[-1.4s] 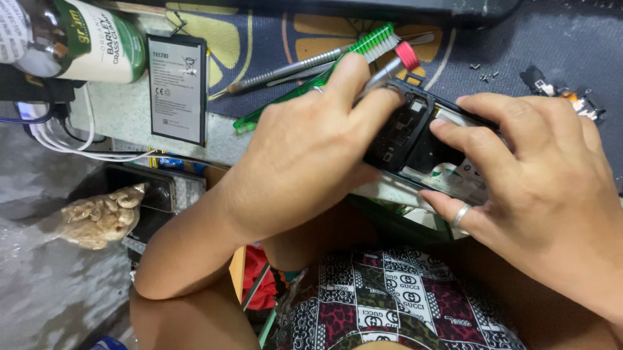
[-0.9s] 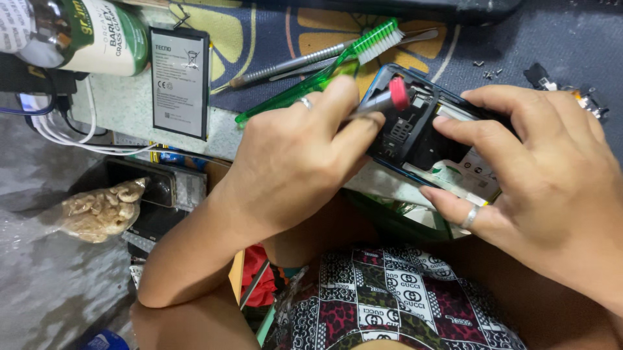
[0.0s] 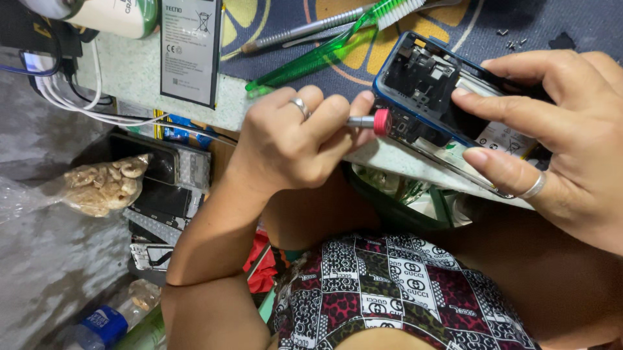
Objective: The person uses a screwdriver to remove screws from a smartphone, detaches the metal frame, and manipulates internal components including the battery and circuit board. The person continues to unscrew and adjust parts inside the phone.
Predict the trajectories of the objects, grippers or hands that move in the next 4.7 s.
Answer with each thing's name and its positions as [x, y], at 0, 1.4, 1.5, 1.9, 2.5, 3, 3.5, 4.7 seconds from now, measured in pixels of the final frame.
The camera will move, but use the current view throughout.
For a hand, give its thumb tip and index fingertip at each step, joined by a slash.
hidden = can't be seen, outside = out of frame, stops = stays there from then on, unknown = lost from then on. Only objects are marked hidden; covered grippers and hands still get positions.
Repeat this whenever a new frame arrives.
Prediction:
red-capped screwdriver: [355, 122] [353, 112] [353, 113] [310, 65] [352, 48] [348, 57] [320, 51] [357, 58]
blue phone frame: [472, 117] [466, 114] [465, 114] [460, 108] [455, 101] [453, 92] [451, 96] [463, 100]
opened black smartphone body: [467, 126] [463, 120] [462, 121] [458, 117] [447, 105] [449, 98] [444, 102] [449, 107]
left hand: [349, 127]/[365, 103] [388, 128]/[336, 135] [388, 127]/[338, 132] [315, 99]/[310, 73] [329, 62]/[326, 12] [330, 60]/[328, 19] [338, 69]/[313, 26] [384, 77]/[391, 42]
right hand: [467, 158]/[470, 98] [451, 163]/[457, 87] [449, 164]/[455, 88] [442, 161]/[457, 80] [398, 146]/[443, 44] [406, 132]/[450, 33] [401, 139]/[427, 38] [404, 133]/[448, 61]

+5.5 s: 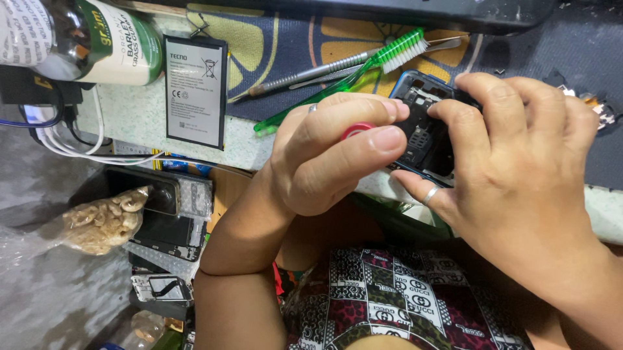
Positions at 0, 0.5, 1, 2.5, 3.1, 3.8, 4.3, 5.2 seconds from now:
red-capped screwdriver: [362, 131] [371, 134] [350, 118] hidden hidden [366, 125] [352, 132] [366, 119]
left hand: [396, 141]/[398, 131] [400, 144]/[401, 134] [396, 132]/[376, 108] [433, 129]/[421, 100] [431, 130]/[418, 102] [409, 135]/[385, 120] [390, 139]/[349, 117] [400, 127]/[374, 111]
right hand: [407, 174]/[446, 107] [403, 169]/[444, 108] [401, 179]/[444, 108] [398, 174]/[441, 112] [393, 174]/[437, 113] [390, 177]/[447, 119] [392, 178]/[434, 106] [387, 175]/[432, 104]

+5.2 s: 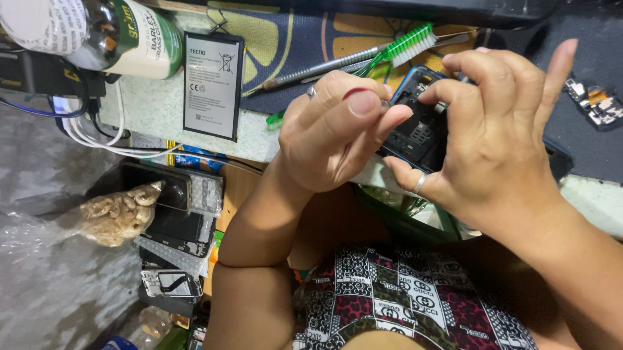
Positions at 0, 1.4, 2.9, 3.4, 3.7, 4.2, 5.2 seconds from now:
red-capped screwdriver: [372, 101] [323, 101] [415, 104] [409, 99] [400, 95] [308, 147] [336, 132]
blue phone frame: [471, 138] [469, 145] [471, 145] [475, 145] [473, 145] [477, 145] [487, 153]
opened black smartphone body: [450, 141] [459, 147] [452, 150] [452, 148] [452, 148] [457, 151] [469, 163]
green toothbrush: [364, 71] [364, 71] [351, 86] [352, 90] [352, 90] [362, 84] [362, 84]
left hand: [404, 112]/[380, 88] [343, 104]/[280, 67] [393, 108]/[416, 81] [395, 114]/[411, 81] [392, 109]/[401, 79] [344, 144]/[360, 103] [370, 139]/[342, 112]
right hand: [393, 165]/[436, 94] [411, 173]/[462, 92] [410, 183]/[445, 104] [407, 181]/[445, 110] [413, 183]/[442, 113] [414, 178]/[434, 102] [425, 178]/[450, 123]

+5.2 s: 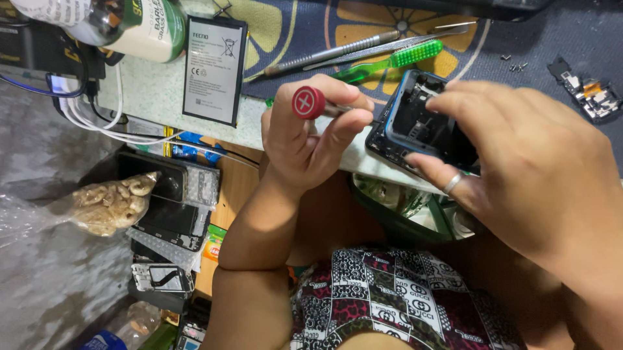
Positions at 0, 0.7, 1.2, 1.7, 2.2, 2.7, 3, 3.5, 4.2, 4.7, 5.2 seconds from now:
red-capped screwdriver: [333, 109] [333, 103] [334, 103] [323, 119] [338, 122] [353, 110] [325, 97] [359, 108] [325, 101] [346, 65] outside
blue phone frame: [479, 134] [485, 131] [508, 119] [500, 125] [496, 135] [503, 129] [501, 128] [501, 124] [500, 120] [497, 125] [490, 147]
opened black smartphone body: [461, 146] [466, 140] [469, 137] [461, 136] [462, 140] [463, 134] [463, 131] [462, 133] [461, 130] [460, 132] [463, 146]
left hand: [366, 117]/[339, 89] [364, 109]/[338, 90] [366, 109]/[339, 89] [359, 124]/[334, 95] [381, 126]/[352, 97] [381, 121]/[353, 81] [362, 113]/[335, 55] [382, 119]/[343, 83] [346, 109]/[281, 74] [385, 83]/[307, 15] outside
right hand: [419, 161]/[444, 104] [440, 202]/[458, 160] [400, 171]/[472, 97] [400, 157]/[452, 101] [398, 161]/[440, 103] [388, 154]/[444, 99] [388, 156]/[443, 100] [390, 155]/[440, 98] [389, 150]/[439, 94] [385, 155]/[439, 98] [393, 146]/[420, 106]

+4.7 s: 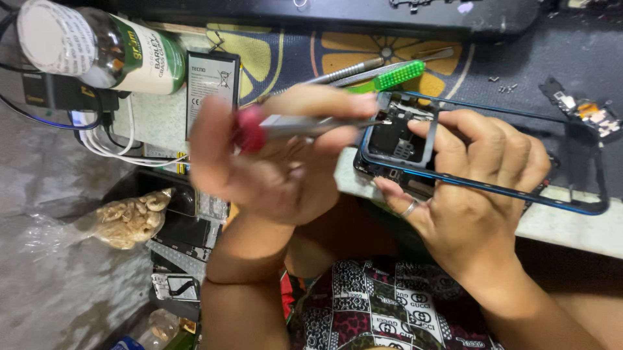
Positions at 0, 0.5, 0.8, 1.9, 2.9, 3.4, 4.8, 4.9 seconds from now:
red-capped screwdriver: [302, 125] outside [606, 75] [393, 174] [324, 105] [352, 124] [358, 116] [370, 117]
blue phone frame: [483, 152] [479, 172] [471, 165] [463, 153] [470, 151] stops
opened black smartphone body: [448, 157] [453, 170] [451, 161] [448, 155] stops
left hand: [349, 131]/[249, 95] outside [484, 53]/[556, 13] [358, 185]/[351, 176] [354, 114]/[316, 66] [375, 123]/[349, 99] [399, 137]/[351, 106] [382, 131]/[356, 101]
right hand: [373, 180]/[424, 124] [382, 171]/[406, 132] [377, 175]/[406, 148] [379, 173]/[410, 127] [376, 169]/[406, 128] [370, 165]/[419, 112] [373, 168]/[423, 108] [375, 169]/[423, 109]

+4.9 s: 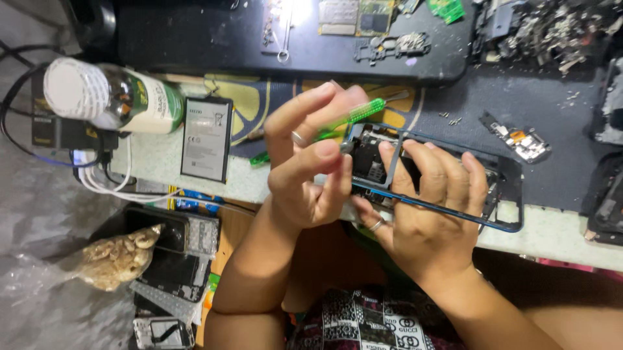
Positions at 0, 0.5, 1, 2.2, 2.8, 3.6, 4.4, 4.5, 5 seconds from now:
red-capped screwdriver: [341, 149] [340, 147] [344, 147] [355, 158] [323, 158] [323, 175] [326, 176] [326, 175] [320, 179]
blue phone frame: [433, 177] [433, 177] [443, 172] [467, 177] [462, 176] [451, 177] stops
opened black smartphone body: [415, 178] [415, 179] [424, 176] [438, 186] [431, 186] [428, 186] stops
left hand: [353, 160]/[328, 137] [352, 152]/[329, 141] [363, 158]/[327, 147] [363, 160]/[345, 144] [345, 162]/[276, 131] [360, 200]/[342, 188] [355, 194]/[354, 176] [353, 195]/[353, 177] [349, 198]/[348, 180]
right hand: [355, 194]/[389, 143] [357, 197]/[392, 147] [362, 196]/[397, 145] [383, 212]/[410, 160] [382, 213]/[407, 161] [382, 214]/[403, 155] [382, 215]/[411, 153] [383, 216]/[414, 152] [391, 211]/[414, 159]

